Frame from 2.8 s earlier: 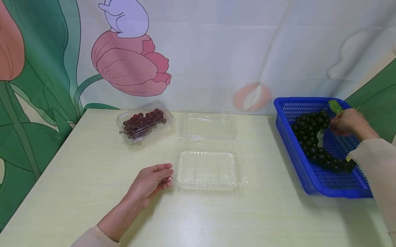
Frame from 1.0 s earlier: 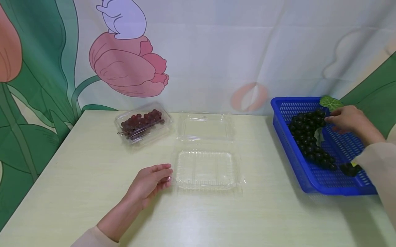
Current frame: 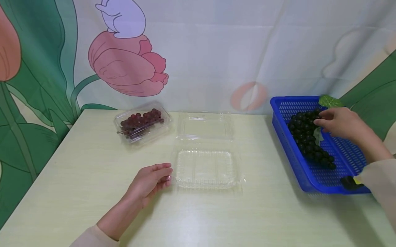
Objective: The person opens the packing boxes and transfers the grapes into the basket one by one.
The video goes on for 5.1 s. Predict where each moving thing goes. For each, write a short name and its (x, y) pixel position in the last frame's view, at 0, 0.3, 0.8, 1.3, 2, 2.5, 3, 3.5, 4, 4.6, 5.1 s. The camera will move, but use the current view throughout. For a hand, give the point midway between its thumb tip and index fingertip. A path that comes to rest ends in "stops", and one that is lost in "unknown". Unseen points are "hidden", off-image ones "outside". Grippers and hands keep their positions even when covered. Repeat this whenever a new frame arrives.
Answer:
empty clear plastic clamshell box: (205, 156) (205, 156) (205, 156) (205, 156) (205, 156) (208, 156) (219, 156) (230, 155) (237, 155) (241, 153) (246, 151)
left hand: (171, 163) (171, 163) (172, 164) (172, 164) (172, 163) (174, 161) (186, 160) (197, 160) (204, 160) (209, 158) (214, 156)
right hand: (300, 118) (295, 122) (287, 136) (284, 152) (283, 156) stops

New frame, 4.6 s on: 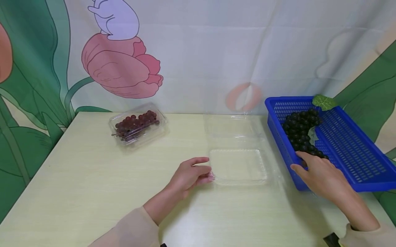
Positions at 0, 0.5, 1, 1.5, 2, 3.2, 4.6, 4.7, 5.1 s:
empty clear plastic clamshell box: (237, 154) (242, 152) (245, 152) stops
left hand: (205, 159) (210, 157) (213, 157) (216, 157) (208, 157) (178, 138) (132, 132) (130, 132) (124, 132)

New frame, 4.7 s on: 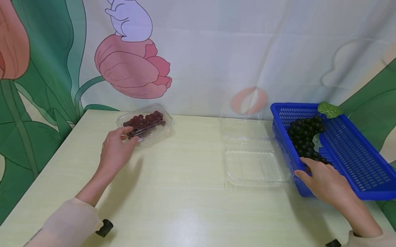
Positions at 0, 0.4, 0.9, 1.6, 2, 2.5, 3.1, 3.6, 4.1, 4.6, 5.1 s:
clear plastic box of red grapes: (145, 126) (145, 126) (145, 126) (145, 126) (145, 126) (144, 128) (148, 132) (152, 137) (156, 143) (160, 148) (164, 153)
left hand: (137, 131) (132, 131) (125, 132) (130, 136) (131, 136) (129, 136) (129, 141) (132, 145) (134, 149) (136, 153) (140, 157)

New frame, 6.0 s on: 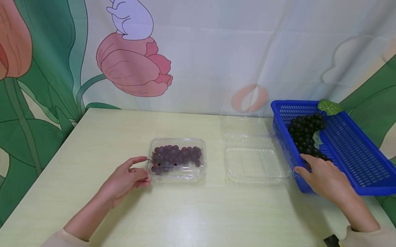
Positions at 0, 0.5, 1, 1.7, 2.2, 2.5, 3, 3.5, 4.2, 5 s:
clear plastic box of red grapes: (177, 159) (182, 163) (186, 167) stops
left hand: (150, 160) (154, 164) (157, 167) stops
right hand: (281, 159) (281, 159) (281, 159) (282, 160) (272, 156) (258, 158) (238, 161) (217, 166) (193, 172) (171, 175)

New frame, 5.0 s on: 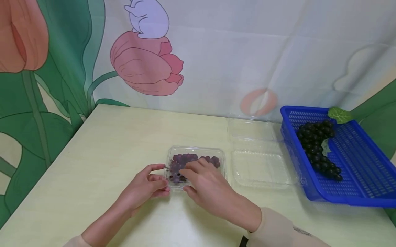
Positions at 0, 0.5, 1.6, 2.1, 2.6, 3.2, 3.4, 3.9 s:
right hand: (179, 174) (172, 176) (169, 174) (166, 173) (165, 173) (169, 174) stops

